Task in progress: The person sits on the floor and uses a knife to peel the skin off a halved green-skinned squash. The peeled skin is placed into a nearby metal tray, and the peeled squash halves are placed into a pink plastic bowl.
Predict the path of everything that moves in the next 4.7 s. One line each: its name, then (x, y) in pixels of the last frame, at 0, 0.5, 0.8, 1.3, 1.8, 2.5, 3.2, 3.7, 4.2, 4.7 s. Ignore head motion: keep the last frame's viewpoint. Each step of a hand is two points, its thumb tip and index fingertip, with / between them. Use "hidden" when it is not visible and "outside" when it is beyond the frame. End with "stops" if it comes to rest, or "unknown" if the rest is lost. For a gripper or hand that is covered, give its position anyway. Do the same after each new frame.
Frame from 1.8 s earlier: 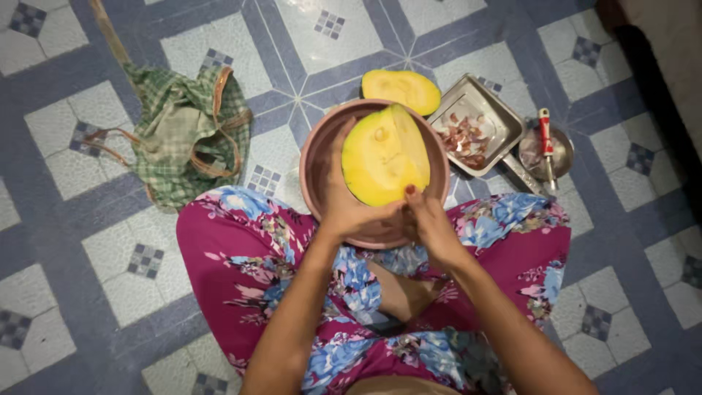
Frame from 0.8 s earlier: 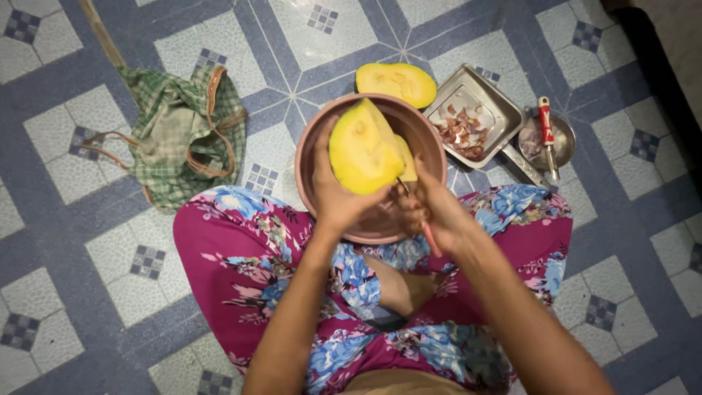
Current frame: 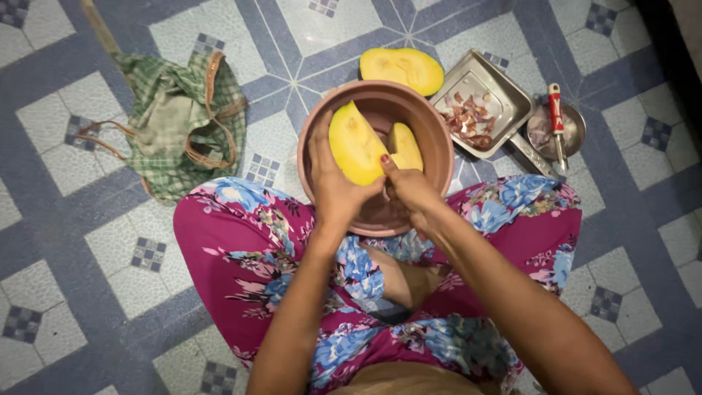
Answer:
large green-skinned squash piece: (355, 144) (363, 154) (348, 146) (352, 150) (357, 153) (376, 149) (381, 190) (384, 183) (385, 197) (375, 171)
red-handled knife: (391, 189) (384, 161) (417, 170) (470, 147) (546, 137) (470, 135) (426, 142) (449, 138) (429, 152) (411, 148)
left hand: (381, 173)/(329, 113) (382, 176)/(342, 121) (374, 160)/(317, 118) (313, 142)/(327, 131) (317, 136)/(334, 134) (309, 152)/(361, 119) (324, 143)/(393, 143) (329, 143)/(391, 140) (329, 142)/(390, 141) (324, 142)/(374, 132)
right hand: (385, 156)/(388, 188) (382, 160)/(388, 179) (420, 153)/(407, 163) (488, 132)/(464, 168) (501, 108)/(537, 124) (485, 139)/(468, 145) (416, 205)/(431, 142) (418, 214)/(447, 144) (417, 226)/(441, 158) (398, 192)/(418, 138)

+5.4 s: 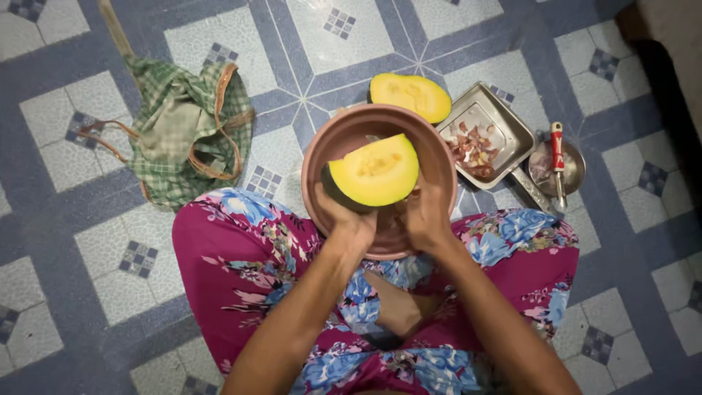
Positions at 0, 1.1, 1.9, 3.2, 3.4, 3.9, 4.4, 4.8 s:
large green-skinned squash piece: (374, 172) (397, 163) (403, 145) (389, 150) (391, 150) (387, 152) (382, 158) (367, 165)
red-handled knife: hidden (411, 157) hidden hidden hidden (404, 197) (404, 199) (393, 206)
left hand: (324, 176)/(354, 157) (364, 171)/(368, 154) (402, 171)/(345, 143) (410, 176)/(345, 125) (410, 178)/(356, 130) (399, 176)/(358, 129) (404, 182)/(359, 131) (389, 178)/(344, 145)
right hand: (411, 180)/(396, 159) (397, 196)/(401, 149) (438, 179)/(408, 188) (426, 185)/(408, 205) (436, 177)/(407, 194) (413, 186)/(403, 186) (412, 187)/(407, 211) (398, 184)/(390, 210)

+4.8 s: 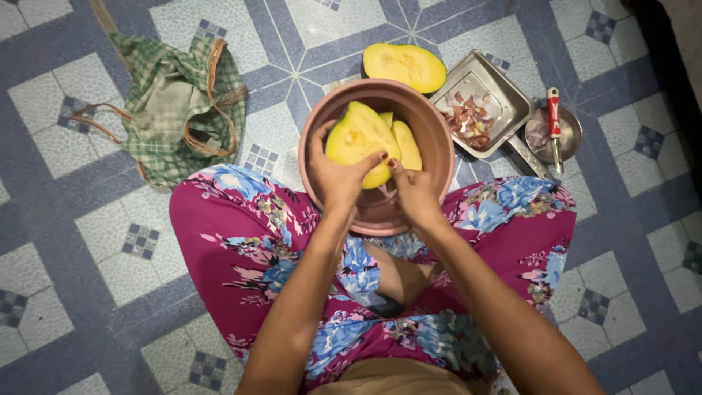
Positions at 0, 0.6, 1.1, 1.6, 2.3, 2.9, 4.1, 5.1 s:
large green-skinned squash piece: (361, 140) (378, 144) (387, 166) (404, 163) (359, 170) (369, 178) (360, 159) (394, 163)
red-handled knife: (389, 181) (403, 177) (414, 192) (430, 196) (443, 167) (537, 147) (406, 221) (454, 156)
short yellow squash chunk: hidden hidden hidden (368, 197) (351, 196) stops
left hand: (383, 152)/(337, 121) (388, 155)/(344, 125) (397, 161)/(371, 136) (394, 184)/(373, 144) (301, 123)/(370, 129) (314, 124)/(383, 133) (306, 131)/(356, 117) (360, 154)/(393, 141)
right hand: (393, 159)/(387, 185) (403, 159)/(406, 189) (416, 183)/(419, 218) (433, 187)/(443, 210) (450, 162)/(461, 202) (514, 104)/(532, 133) (397, 198)/(394, 179) (457, 167)/(455, 160)

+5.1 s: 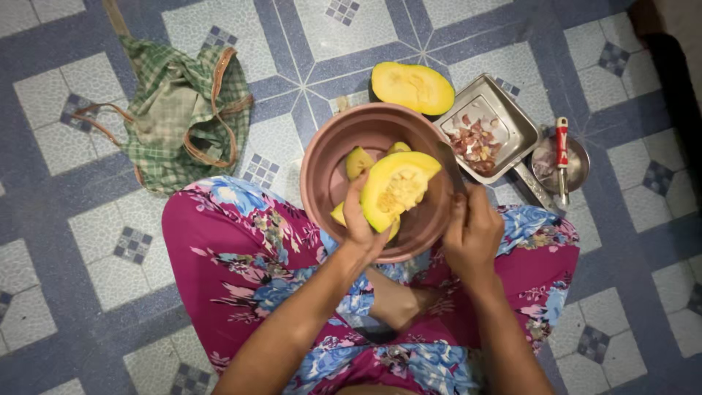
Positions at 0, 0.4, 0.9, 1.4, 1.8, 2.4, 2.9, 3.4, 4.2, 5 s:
large green-skinned squash piece: (396, 187) (402, 190) (404, 187) (406, 191) (401, 188) (401, 179) (389, 181) (354, 173) (372, 166) (492, 120)
red-handled knife: (457, 187) (452, 183) (449, 182) (432, 183) (419, 183) (405, 201) (403, 231) (377, 216) (383, 239) (486, 160)
left hand: (361, 175)/(396, 164) (366, 175)/(399, 167) (370, 172)/(404, 160) (371, 172)/(405, 165) (371, 172)/(404, 167) (368, 162)/(402, 146) (360, 158)/(397, 144) (318, 163)/(344, 148) (342, 160)/(361, 138) (478, 97)/(487, 92)
right hand: (460, 198)/(459, 191) (451, 190)/(447, 184) (447, 186)/(447, 184) (431, 200)/(440, 186) (419, 205)/(419, 188) (404, 202)/(399, 214) (397, 204)/(405, 229) (365, 201)/(378, 226) (375, 205)/(380, 240) (500, 142)/(486, 172)

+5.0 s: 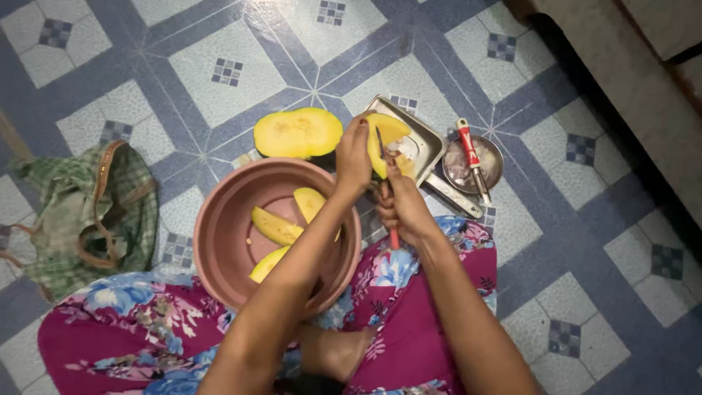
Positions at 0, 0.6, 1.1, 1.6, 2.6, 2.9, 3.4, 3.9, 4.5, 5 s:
large green-skinned squash piece: (386, 143) (356, 133) (356, 138) (368, 140) (351, 135) stops
red-handled knife: (387, 184) (425, 165) (372, 166) (362, 172) (433, 148) (455, 189) (445, 183) (443, 186) (448, 183) (430, 137)
left hand: (362, 127)/(375, 118) (316, 118)/(361, 114) (306, 123)/(361, 119) (320, 119)/(371, 118) (308, 126)/(349, 102) (311, 130)/(347, 106) stops
right hand: (394, 164)/(391, 196) (444, 150)/(421, 160) (355, 173)/(366, 164) (350, 173)/(370, 192) (434, 137)/(421, 153) (442, 204)/(448, 183) (442, 203)/(440, 193) (441, 206)/(433, 188) (433, 198)/(438, 196) (414, 143)/(408, 146)

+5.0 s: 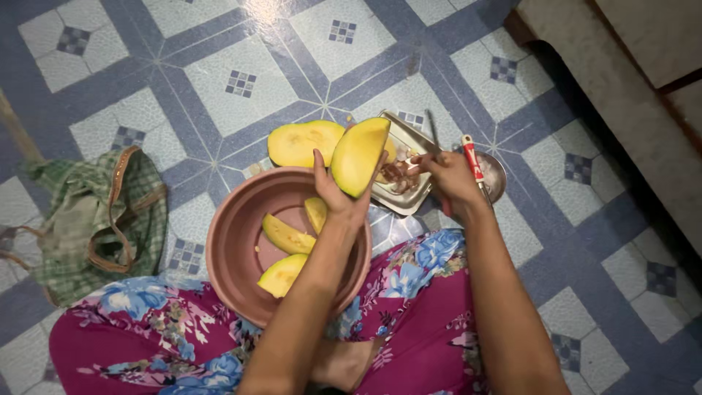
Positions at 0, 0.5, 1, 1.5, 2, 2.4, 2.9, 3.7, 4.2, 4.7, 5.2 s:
large green-skinned squash piece: (359, 156) (346, 192) (309, 256) (302, 253) (329, 251) (312, 266) (319, 271) (331, 259) (326, 246) (319, 239) (323, 244)
red-handled knife: (439, 157) (452, 191) (366, 237) (356, 250) (371, 230) (373, 226) (361, 225) (367, 234) (400, 215) (420, 200) (362, 215)
left hand: (313, 151)/(352, 127) (298, 173)/(347, 154) (254, 229)/(313, 215) (256, 224)/(300, 213) (288, 242)/(318, 235) (306, 285)/(295, 261) (319, 296)/(300, 268) (332, 280)/(310, 256) (328, 262)/(308, 245) (322, 249)/(303, 241) (329, 260)/(309, 244)
right hand: (422, 162)/(416, 165) (454, 180)/(447, 175) (371, 230)/(354, 229) (345, 262)/(341, 248) (354, 251)/(349, 216) (362, 244)/(362, 219) (371, 236)/(363, 239) (373, 238)/(360, 241) (400, 193)/(399, 217) (433, 158)/(416, 170) (362, 224)/(357, 224)

